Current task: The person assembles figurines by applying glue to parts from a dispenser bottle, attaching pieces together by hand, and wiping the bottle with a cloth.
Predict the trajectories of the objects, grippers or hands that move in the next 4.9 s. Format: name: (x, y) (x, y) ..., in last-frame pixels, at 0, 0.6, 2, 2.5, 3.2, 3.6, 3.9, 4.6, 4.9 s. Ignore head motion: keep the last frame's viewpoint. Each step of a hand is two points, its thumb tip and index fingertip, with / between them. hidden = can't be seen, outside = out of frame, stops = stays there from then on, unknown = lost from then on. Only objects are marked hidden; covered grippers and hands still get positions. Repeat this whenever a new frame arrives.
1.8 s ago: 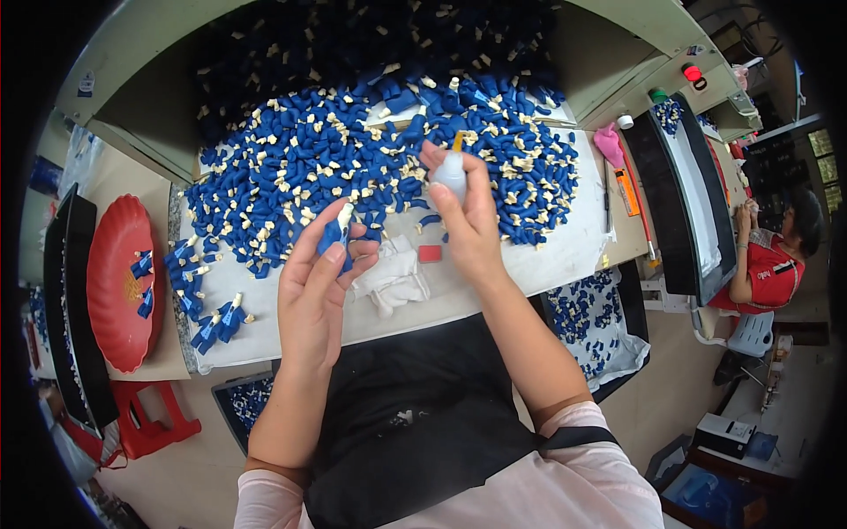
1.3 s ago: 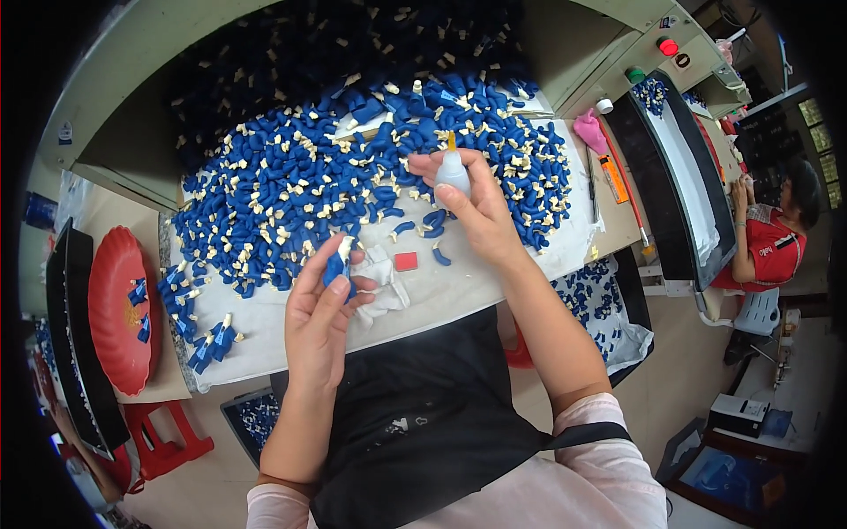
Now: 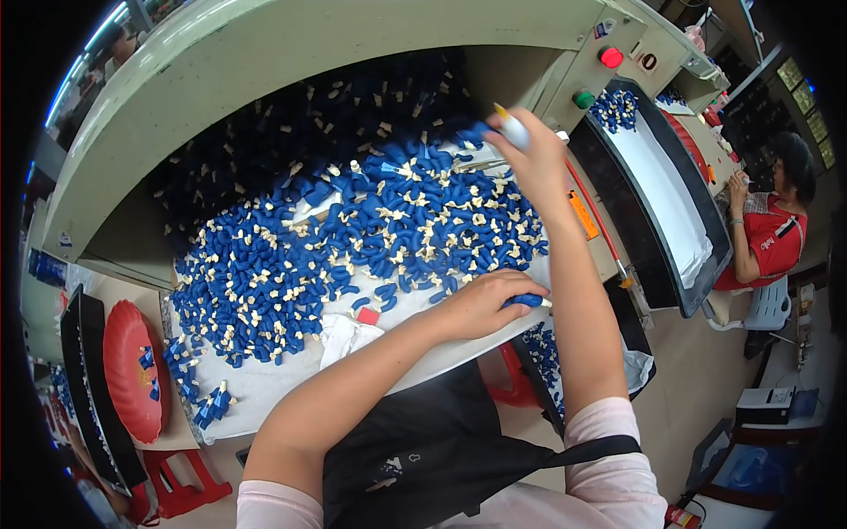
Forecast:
blue figurine body: (528, 300) (526, 286) (344, 409) (318, 416) (326, 397) (342, 410) (345, 413) (340, 413) (336, 410)
glue bottle with yellow nozzle: (513, 131) (523, 157) (565, 242) (588, 225) (426, 354) (412, 416) (393, 452) stops
left hand: (524, 312)/(543, 295) (526, 293)/(541, 281) (338, 394)/(343, 373) (305, 393)/(332, 377) (308, 391)/(319, 353) (321, 407)/(337, 379) (324, 408)/(343, 383) (321, 410)/(338, 384) (322, 410)/(334, 386)
right hand: (485, 136)/(498, 124) (512, 171)/(515, 162) (558, 247)/(564, 234) (575, 225)/(578, 215) (419, 367)/(428, 328) (396, 442)/(433, 395) (374, 480)/(403, 446) (372, 475)/(393, 449) (372, 475)/(389, 450)

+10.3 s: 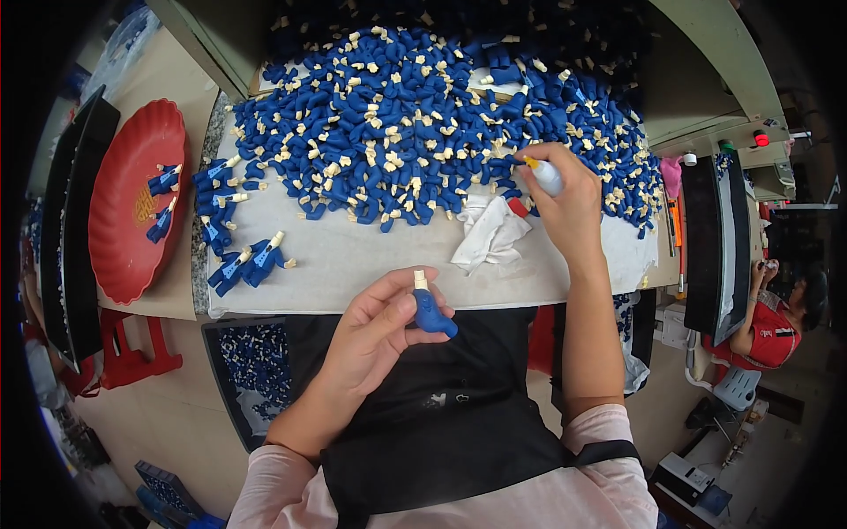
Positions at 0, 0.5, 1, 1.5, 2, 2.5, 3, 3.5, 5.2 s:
blue figurine body: hidden (421, 309) (418, 305) (457, 312) (469, 321) (466, 322) (465, 322) (463, 325) (459, 334)
glue bottle with yellow nozzle: (545, 176) (521, 186) (499, 174) (579, 307) (551, 350) (533, 362) (517, 383) (496, 406) (500, 397)
blue figurine arm: hidden hidden hidden (524, 291) (488, 321) (478, 322) (473, 330) (467, 343) (452, 343)
right hand: (524, 176)/(524, 158) (512, 193)/(506, 174) (499, 182)/(491, 161) (523, 304)/(537, 287) (491, 332)/(499, 315) (483, 332)/(489, 320) (483, 340)/(482, 328) (473, 359)/(482, 348) (463, 360)/(476, 351)

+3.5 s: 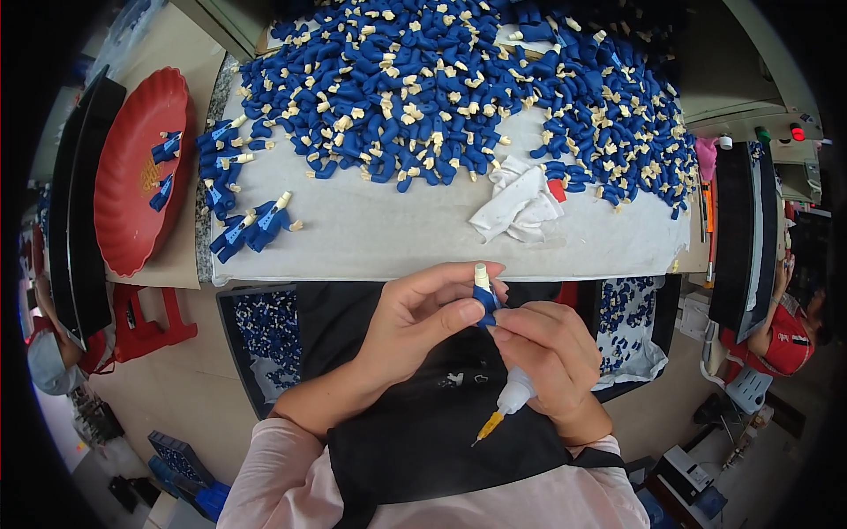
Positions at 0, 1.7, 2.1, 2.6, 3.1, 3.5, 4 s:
blue figurine body: (484, 299) (480, 308) (483, 306) (476, 290) (468, 304) stops
glue bottle with yellow nozzle: (515, 391) (520, 381) (531, 370) (593, 302) (589, 357) (546, 369) (542, 369)
blue figurine arm: (488, 319) (471, 318) (471, 314) (458, 294) hidden hidden hidden
left hand: (476, 308)/(491, 266) (458, 299)/(495, 265) (458, 292)/(493, 259) (449, 269)/(482, 241) (454, 285)/(486, 256) (453, 289)/(487, 260) (454, 289)/(487, 263)
right hand: (493, 337)/(504, 326) (482, 337)/(497, 328) (484, 344)/(515, 326) (573, 322)/(600, 274) (552, 398)/(613, 343) (502, 393)/(563, 368) (500, 390)/(557, 368)

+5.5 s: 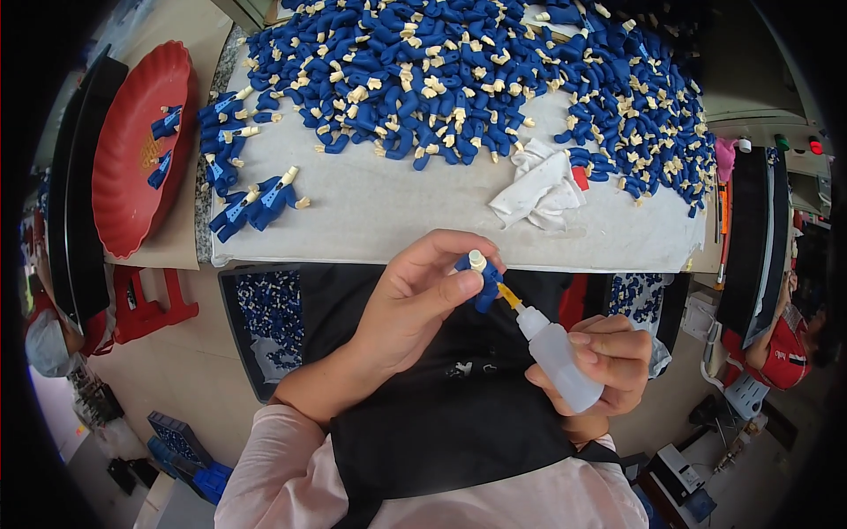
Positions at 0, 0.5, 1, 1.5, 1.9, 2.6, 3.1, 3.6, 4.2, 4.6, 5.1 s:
blue figurine body: (483, 283) (472, 275) (482, 282) (507, 301) (504, 296) (508, 286) (510, 286) (511, 289) (516, 304) (506, 290) (497, 283)
glue bottle with yellow nozzle: (560, 358) (650, 315) (611, 198) (610, 284) (583, 304) (583, 324) (573, 327) (568, 334) (558, 351) (563, 325) (554, 307)
blue figurine arm: hidden hidden (600, 180) (555, 271) (539, 267) (527, 288) (522, 283) (529, 296) (530, 306) (526, 292) (519, 276)
left hand: (476, 281)/(490, 248) (452, 265)/(470, 229) (464, 265)/(486, 232) (496, 283)/(513, 256) (493, 289)/(507, 256) (500, 304)/(509, 268) (499, 297)/(503, 273) (499, 299)/(507, 272) (501, 310)/(513, 288) (505, 305)/(510, 276) unknown
right hand: (512, 377)/(577, 355) (617, 320)/(672, 301) (598, 193)/(616, 173) (563, 278)/(573, 263) (537, 279)/(548, 261) (535, 298)/(546, 287) (528, 300)/(543, 287) (525, 310)/(538, 288) (525, 311)/(536, 298) (528, 307)/(535, 291) (520, 289)/(524, 276)

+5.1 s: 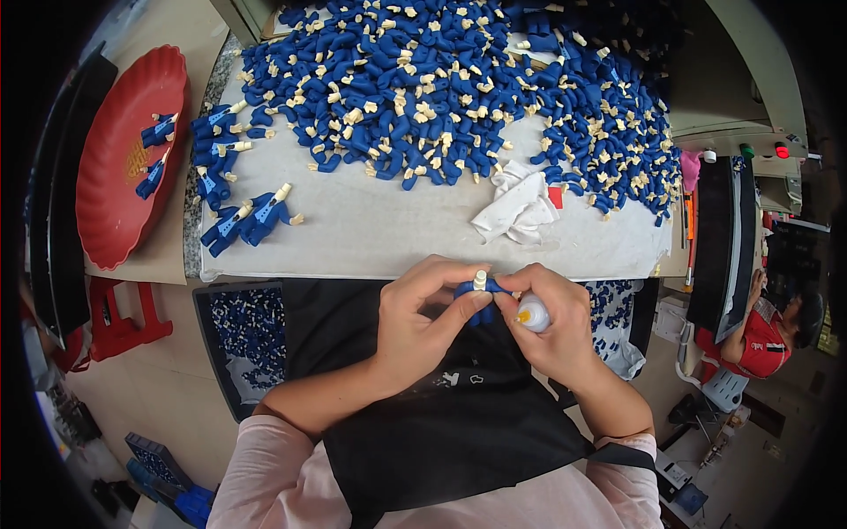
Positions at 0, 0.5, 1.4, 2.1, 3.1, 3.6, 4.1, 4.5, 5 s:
blue figurine body: (479, 294) (479, 291) (490, 299) (479, 304) (483, 303) (251, 177) stops
glue bottle with yellow nozzle: (533, 313) (530, 312) (563, 336) (512, 360) (522, 350) (564, 312) (561, 297) (579, 302) (596, 305)
blue figurine arm: hidden hidden (490, 293) (452, 307) (462, 310) hidden hidden hidden hidden
blue figurine body: hidden hidden hidden hidden hidden hidden hidden outside (479, 256)
right hand: (501, 299)/(504, 286) (498, 296)/(502, 284) (499, 348)/(531, 285) (473, 326)/(492, 293) (463, 326)/(499, 297) (506, 297)/(550, 261) (518, 286)/(552, 251) (560, 311)/(585, 278) (585, 325)/(604, 282)

